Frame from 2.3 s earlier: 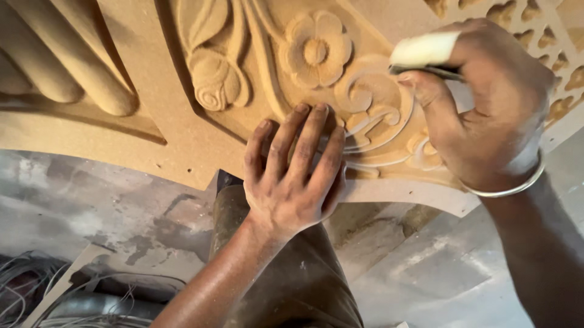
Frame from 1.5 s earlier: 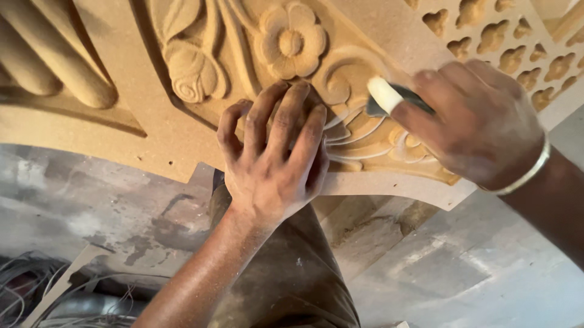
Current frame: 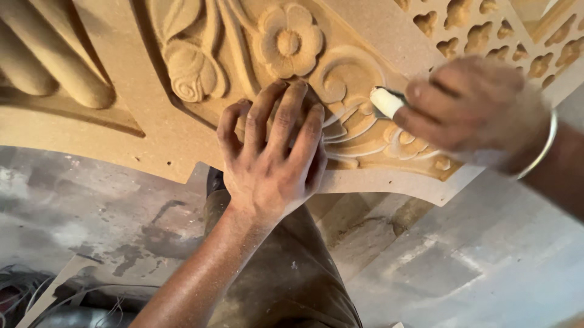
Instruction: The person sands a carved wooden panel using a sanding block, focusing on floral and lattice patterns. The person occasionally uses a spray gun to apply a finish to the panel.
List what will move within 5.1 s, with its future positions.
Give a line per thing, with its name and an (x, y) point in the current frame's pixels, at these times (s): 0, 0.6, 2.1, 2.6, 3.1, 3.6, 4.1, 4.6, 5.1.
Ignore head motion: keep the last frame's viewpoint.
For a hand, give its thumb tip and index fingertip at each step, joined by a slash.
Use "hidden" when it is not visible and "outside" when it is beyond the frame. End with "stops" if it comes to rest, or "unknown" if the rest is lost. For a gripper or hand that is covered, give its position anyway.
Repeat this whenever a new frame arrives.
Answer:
small dark folded sandpaper piece: (391, 101) (376, 146) (357, 98) (361, 98) (374, 72) (343, 67) (338, 85) (296, 122) (316, 116)
left hand: (309, 130)/(313, 99) (306, 132)/(312, 99) (349, 107)/(368, 91) (366, 90)/(380, 82) (366, 84)/(377, 74) (317, 83)/(337, 78) (365, 94)/(384, 72) (294, 137)/(319, 116) (302, 124)/(346, 103)
right hand: (402, 103)/(396, 87) (373, 153)/(371, 142) (376, 154)/(378, 148) (373, 147)/(377, 142) (378, 136)/(383, 136) (379, 129)/(384, 138) (381, 128)/(385, 139) (388, 130)/(387, 136) (391, 133)/(389, 137)

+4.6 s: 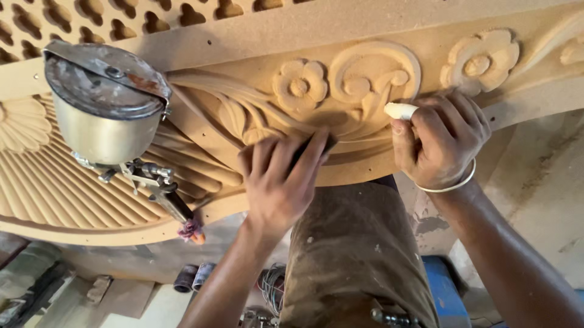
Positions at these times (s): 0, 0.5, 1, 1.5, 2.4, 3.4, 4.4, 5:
small dark folded sandpaper piece: (308, 149) (317, 139) (323, 118) (364, 184) (317, 131) (242, 130) (237, 144) (247, 145)
left hand: (318, 158)/(322, 136) (316, 147)/(331, 118) (316, 123)/(329, 104) (351, 197)/(374, 192) (309, 169)/(285, 149) (243, 162)/(213, 143) (255, 164)/(231, 147) (264, 174)/(217, 158)
right hand: (394, 113)/(407, 112) (398, 115)/(411, 111) (398, 113)/(413, 111) (375, 199)/(372, 179) (329, 138)/(329, 134) (231, 122)/(233, 122) (230, 132)/(227, 130) (236, 139)/(231, 133)

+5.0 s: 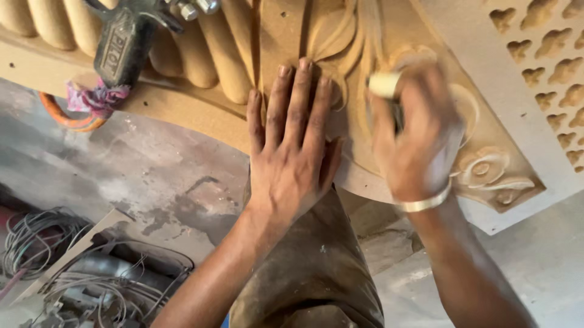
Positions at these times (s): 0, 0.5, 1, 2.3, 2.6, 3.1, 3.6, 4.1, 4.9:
small dark folded sandpaper piece: (394, 108) (386, 118) (418, 31) (428, 172) (441, 181) (470, 162) (450, 169) (482, 146) (500, 148)
left hand: (332, 139)/(321, 84) (332, 138)/(323, 81) (372, 191)/(371, 135) (349, 171)/(331, 104) (369, 178)/(366, 112) (408, 187)/(430, 137) (410, 190)/(433, 140) (406, 192)/(430, 142) (419, 215)/(444, 163)
right hand: (379, 91)/(399, 85) (376, 104)/(389, 94) (392, 63)/(406, 59) (447, 190)/(454, 185) (464, 187)/(466, 186) (454, 178)/(460, 171) (462, 182)/(459, 178) (482, 138)/(481, 133) (497, 166)/(486, 145)

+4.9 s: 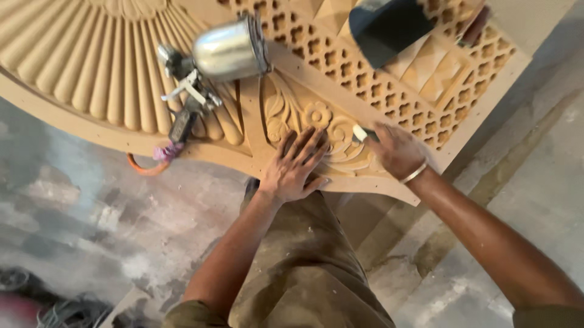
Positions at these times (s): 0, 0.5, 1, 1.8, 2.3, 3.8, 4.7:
small dark folded sandpaper piece: (367, 136) hidden hidden hidden hidden (224, 163) (344, 137)
metal spray gun with paint cup: (193, 80) (193, 80) (193, 80) (329, 176) (357, 189) (229, 61) (208, 71)
left hand: (327, 179)/(325, 143) (331, 196)/(332, 158) (251, 164)/(260, 162) (290, 242)/(289, 211) (296, 154)/(315, 123) (216, 160)/(222, 157) (318, 151)/(323, 128)
right hand: (371, 147)/(358, 136) (361, 145)/(360, 138) (286, 164)/(295, 155) (311, 185)/(314, 172) (344, 206)/(346, 188) (226, 95)/(232, 77) (334, 143)/(347, 131)

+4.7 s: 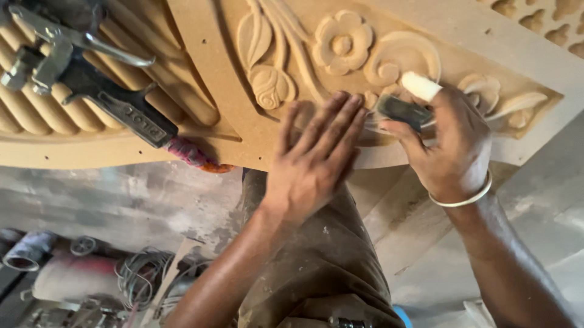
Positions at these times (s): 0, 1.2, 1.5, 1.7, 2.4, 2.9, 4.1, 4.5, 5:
small dark folded sandpaper piece: (403, 111) (365, 94) hidden hidden hidden (378, 38) (367, 66) (377, 30) (350, 59)
left hand: (352, 144)/(359, 102) (303, 113)/(269, 62) (303, 110)/(268, 61) (304, 112)/(267, 64) (308, 113)/(266, 61) (365, 154)/(372, 99) (335, 190)/(341, 153) (311, 124)/(307, 82) (312, 123)/(309, 85)
right hand: (383, 125)/(410, 97) (343, 99)/(355, 96) (343, 93)/(351, 93) (331, 82)/(335, 77) (330, 81)/(335, 72) (374, 57)/(383, 38) (352, 64)/(361, 73) (368, 57)/(366, 48) (349, 45)/(349, 34)

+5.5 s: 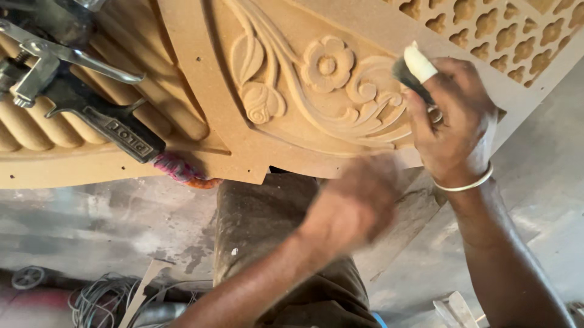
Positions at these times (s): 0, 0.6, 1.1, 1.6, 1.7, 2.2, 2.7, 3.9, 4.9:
small dark folded sandpaper piece: (411, 80) (417, 94) (422, 104) (391, 127) (404, 114) (411, 126) hidden (465, 116) (412, 102)
left hand: (389, 204)/(394, 176) (357, 158)/(357, 117) (361, 197)/(370, 169) (351, 174)/(354, 140) (352, 175)/(354, 141) (351, 176)/(358, 141) (346, 177)/(361, 142) (362, 161)/(379, 125) (398, 150)/(400, 111)
right hand: (409, 100)/(418, 78) (396, 92)/(401, 94) (417, 127)/(416, 119) (390, 127)/(392, 125) (400, 131)/(394, 125) (413, 141)/(417, 136) (404, 138)/(411, 132) (452, 131)/(458, 121) (419, 105)/(429, 102)

